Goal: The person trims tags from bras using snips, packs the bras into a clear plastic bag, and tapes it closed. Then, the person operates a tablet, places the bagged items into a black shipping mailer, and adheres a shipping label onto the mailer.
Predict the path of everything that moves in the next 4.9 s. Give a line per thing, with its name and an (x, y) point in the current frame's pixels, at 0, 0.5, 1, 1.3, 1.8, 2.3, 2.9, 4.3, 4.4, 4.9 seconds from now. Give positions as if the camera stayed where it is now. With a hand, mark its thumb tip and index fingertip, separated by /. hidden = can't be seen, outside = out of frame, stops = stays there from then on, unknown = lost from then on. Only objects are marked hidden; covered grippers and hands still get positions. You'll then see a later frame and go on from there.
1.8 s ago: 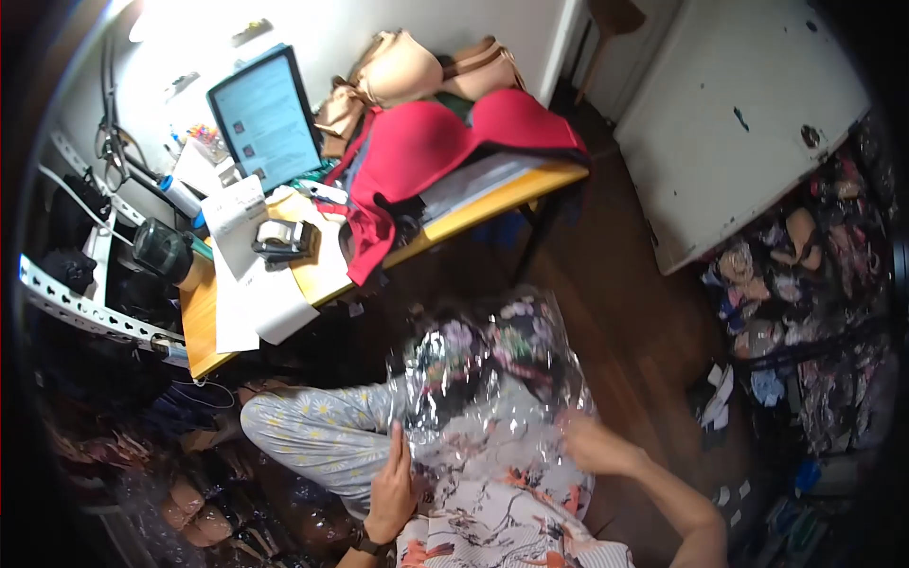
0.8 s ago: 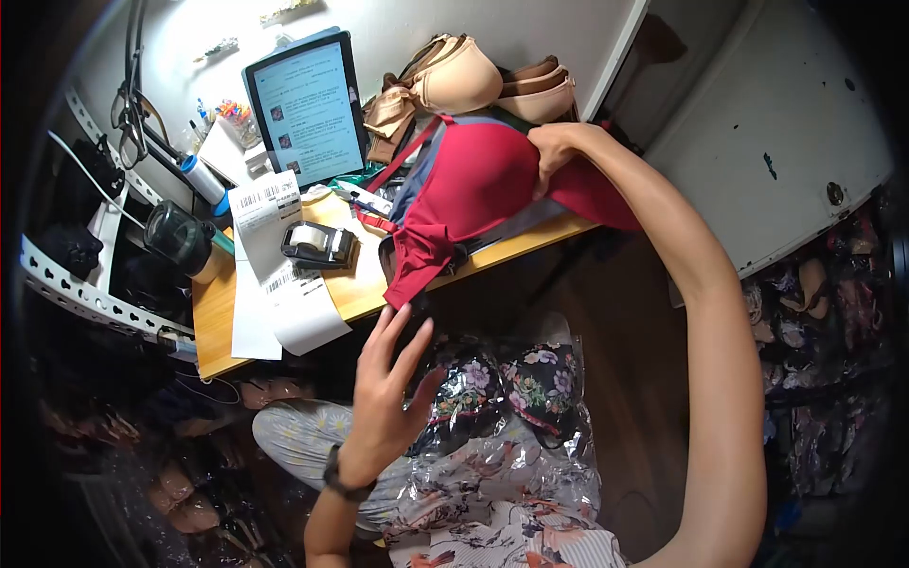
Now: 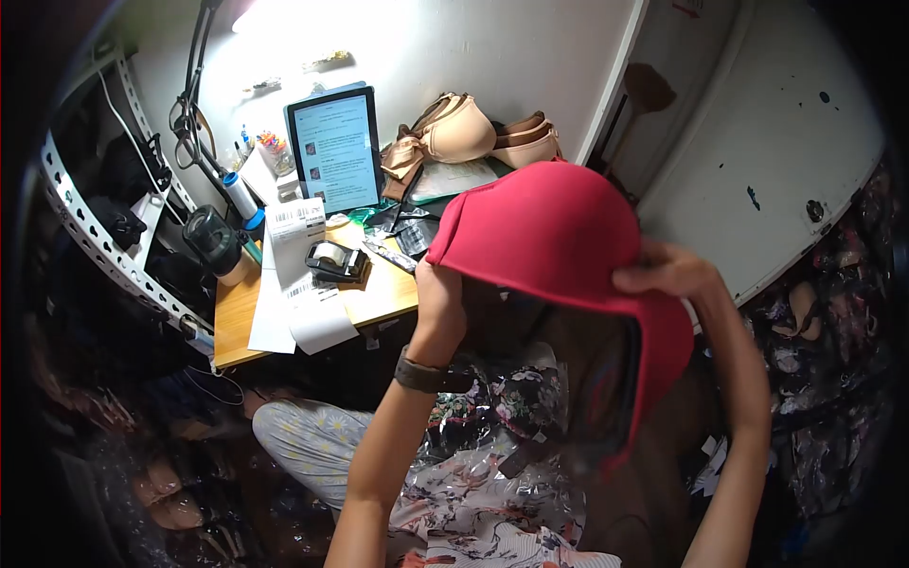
stack of bras with red one on top: (575, 263) (595, 274) (719, 332) (638, 354) (642, 408) (502, 535) (542, 456) (492, 403) (489, 402) (498, 416)
clear plastic bag with floral bras: (497, 433) (497, 433) (497, 433) (497, 433) (497, 433) (505, 420) (509, 415) (500, 401) (498, 400) (500, 407)
left hand: (454, 235)/(459, 221) (528, 208)/(571, 200) (537, 312)/(569, 326) (566, 428)/(584, 409) (396, 502)/(410, 481) (425, 464)/(431, 404) (449, 489)/(459, 443) (449, 508)/(453, 464) (439, 501)/(438, 456) (449, 504)/(443, 455)
right hand: (607, 276)/(591, 249) (571, 362)/(583, 280) (663, 417)/(682, 384) (593, 415)/(594, 384) (645, 422)/(631, 396) (493, 535)/(475, 534) (567, 438)/(568, 429) (498, 386)/(470, 385) (496, 388)/(466, 390) (504, 466)/(492, 477)

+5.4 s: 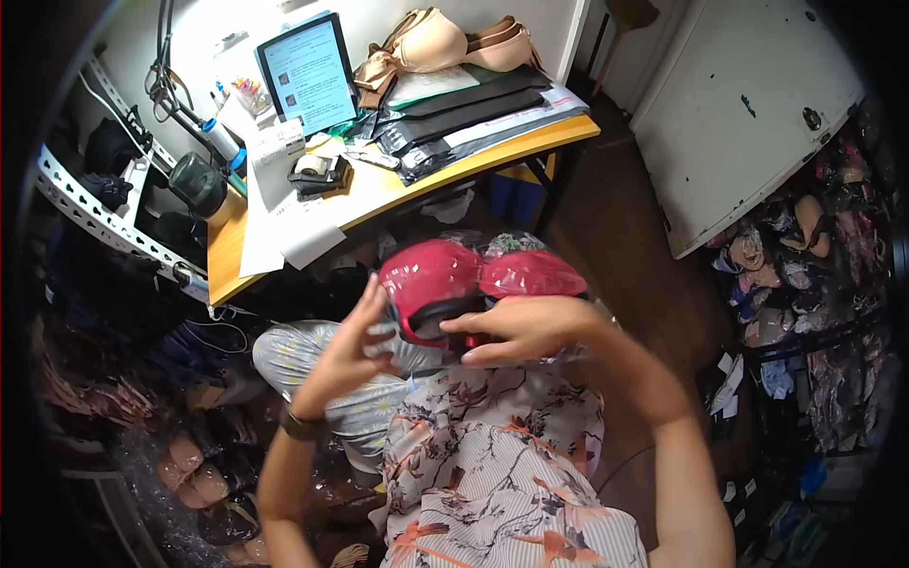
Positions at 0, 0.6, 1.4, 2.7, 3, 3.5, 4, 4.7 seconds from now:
stack of bras with red one on top: (476, 284) (459, 278) (490, 325) (482, 314) (484, 314) (483, 311) (495, 310) (486, 297)
clear plastic bag with floral bras: (486, 291) (465, 303) (493, 315) (487, 305) (489, 306) (490, 295) (494, 294) (486, 264)
left hand: (388, 354)/(381, 274) (244, 291)/(299, 236) (415, 412)/(402, 357) (515, 376)/(503, 372) (516, 352)/(508, 352) (507, 382)/(496, 366) (527, 265)/(517, 254) (566, 324)/(579, 302)
right hand: (471, 364)/(462, 336) (667, 291)/(671, 298) (549, 397)/(556, 384) (529, 394)/(532, 380) (533, 398)/(538, 383) (539, 325)/(534, 314) (549, 295)/(552, 282) (556, 298)/(547, 288)

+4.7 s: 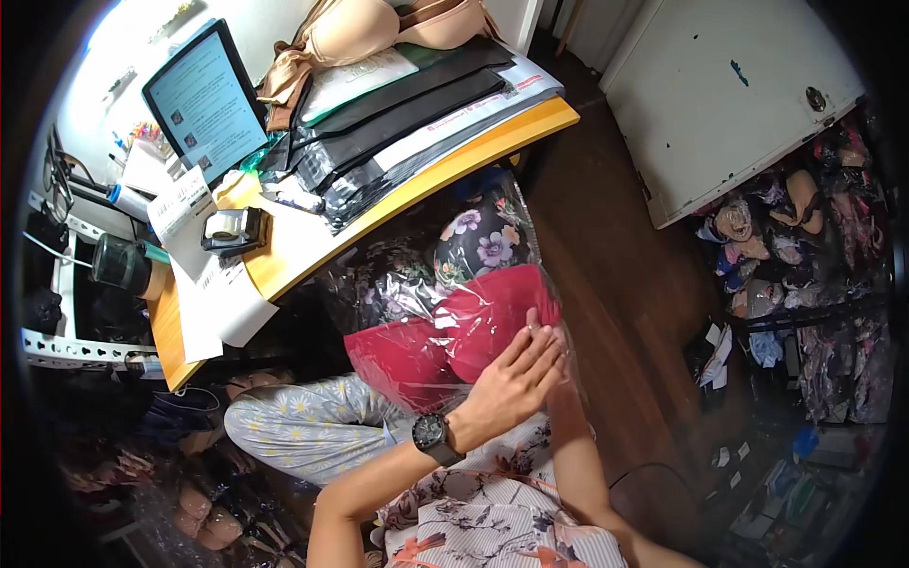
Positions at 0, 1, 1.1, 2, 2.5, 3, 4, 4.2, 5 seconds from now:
stack of bras with red one on top: (452, 341) (463, 326) (463, 326) (461, 337) stops
clear plastic bag with floral bras: (447, 301) (469, 321) (469, 322) (464, 328) (464, 328) (464, 328) (464, 328) (468, 323) (462, 317)
black tape dispenser: (234, 229) (234, 229) (234, 229) (232, 235) (232, 264) (227, 266) (235, 258) stops
left hand: (545, 380)/(559, 355) (519, 374)/(516, 309) (519, 376)/(517, 310) (242, 304)/(201, 280) (249, 295)/(181, 261) (251, 286)/(205, 239) (393, 427)/(412, 409) (393, 427)/(408, 412) (380, 382)/(372, 390)
right hand: (532, 327)/(522, 311) (525, 405)/(531, 386) (510, 418)/(510, 410) (243, 251)/(229, 198) (241, 277)/(272, 253) (230, 252)/(258, 235) (575, 399)/(570, 387) (564, 408)/(561, 405) (559, 362)/(557, 365)

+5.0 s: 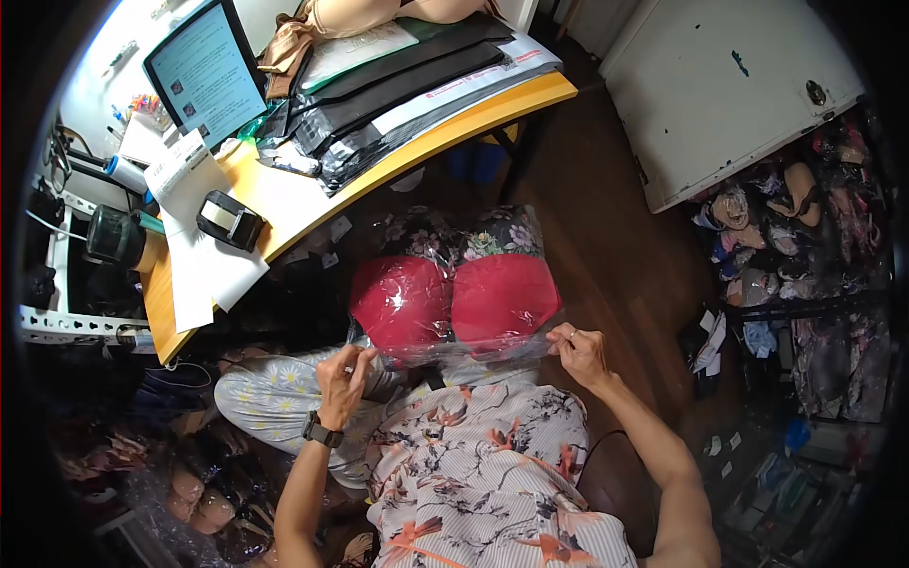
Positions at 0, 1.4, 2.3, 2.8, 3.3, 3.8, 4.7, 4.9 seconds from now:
stack of bras with red one on top: (454, 304) (456, 309) (454, 307) (466, 302) (451, 302) (447, 312) (340, 363) (340, 363)
clear plastic bag with floral bras: (457, 287) (456, 291) (462, 294) (474, 290) (462, 286) (454, 296) (384, 337) (384, 337)
black tape dispenser: (230, 220) (230, 220) (230, 220) (230, 220) (230, 220) (230, 220) (244, 212) (250, 208)
left hand: (372, 351)/(365, 360) (454, 353)/(444, 335) (504, 333)/(506, 300) (500, 331)/(502, 298) (495, 334)/(500, 299) (517, 342)/(502, 292) (241, 238)/(208, 197) (240, 239)/(215, 201)
right hand: (554, 334)/(553, 337) (543, 327)/(551, 334) (329, 244)/(343, 224) (298, 256)/(311, 251) (522, 313)/(538, 272) (459, 227)/(473, 209) (234, 213)/(259, 201) (238, 230)/(259, 230)

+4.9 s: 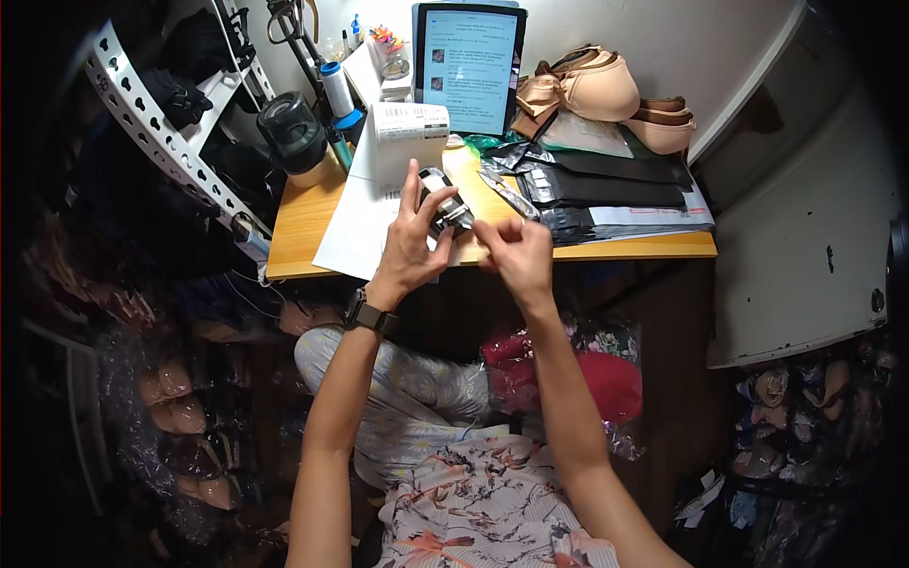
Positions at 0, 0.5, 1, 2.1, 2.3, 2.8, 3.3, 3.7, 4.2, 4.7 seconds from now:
clear plastic bag with floral bras: (571, 375) (571, 375) (571, 374) (578, 373) (578, 373) (573, 368) (571, 364) (571, 364) (571, 364) (575, 354)
left hand: (444, 227)/(451, 183) (457, 336)/(458, 330) (488, 348)/(481, 354) (446, 227)/(452, 185) (441, 224)/(458, 197) (541, 371)/(536, 339) (473, 238)/(440, 185) (448, 222)/(444, 169) (464, 229)/(477, 203) (580, 398)/(577, 352)
right hand: (461, 223)/(472, 233) (482, 383)/(489, 361) (496, 366)/(502, 334) (478, 240)/(488, 250) (459, 300)/(470, 298) (546, 375)/(554, 345) (477, 199)/(483, 186) (457, 207)/(476, 201) (542, 423)/(555, 407) (578, 394)/(596, 365)

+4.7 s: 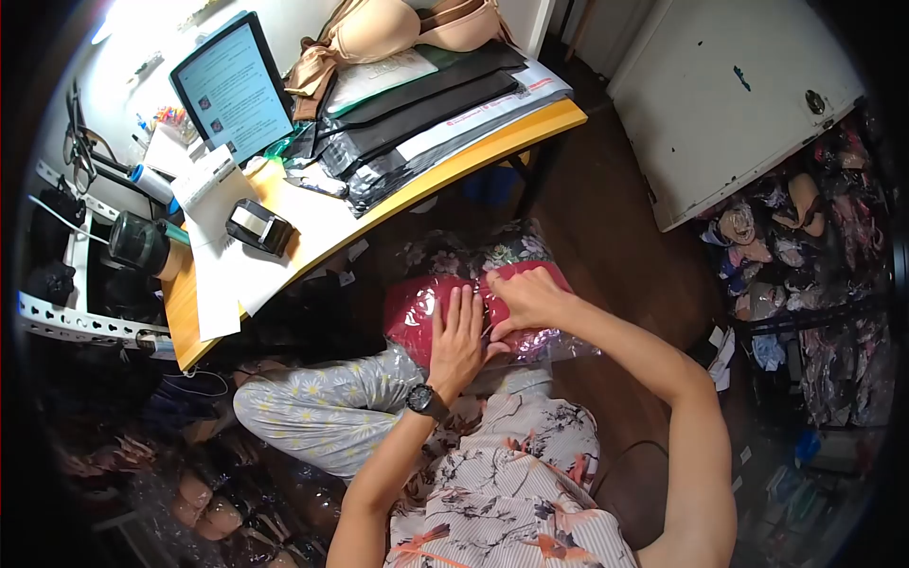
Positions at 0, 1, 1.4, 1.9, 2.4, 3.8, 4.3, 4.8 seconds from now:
stack of bras with red one on top: (476, 312) (481, 310) (481, 310) (481, 310) (468, 318) (493, 325) (476, 345) (476, 345)
clear plastic bag with floral bras: (477, 295) (484, 300) (484, 300) (484, 295) (474, 298) (494, 319) (476, 339) (476, 339)
left hand: (502, 338)/(473, 295) (270, 244)/(234, 205) (262, 246)/(267, 225) (503, 305)/(513, 273) (564, 359)/(571, 334) (570, 404)/(573, 388) unknown
right hand: (498, 336)/(505, 297) (261, 225)/(284, 214) (295, 347)/(302, 339) (580, 346)/(586, 325) (580, 325)/(588, 312) (584, 357)/(589, 363) unknown

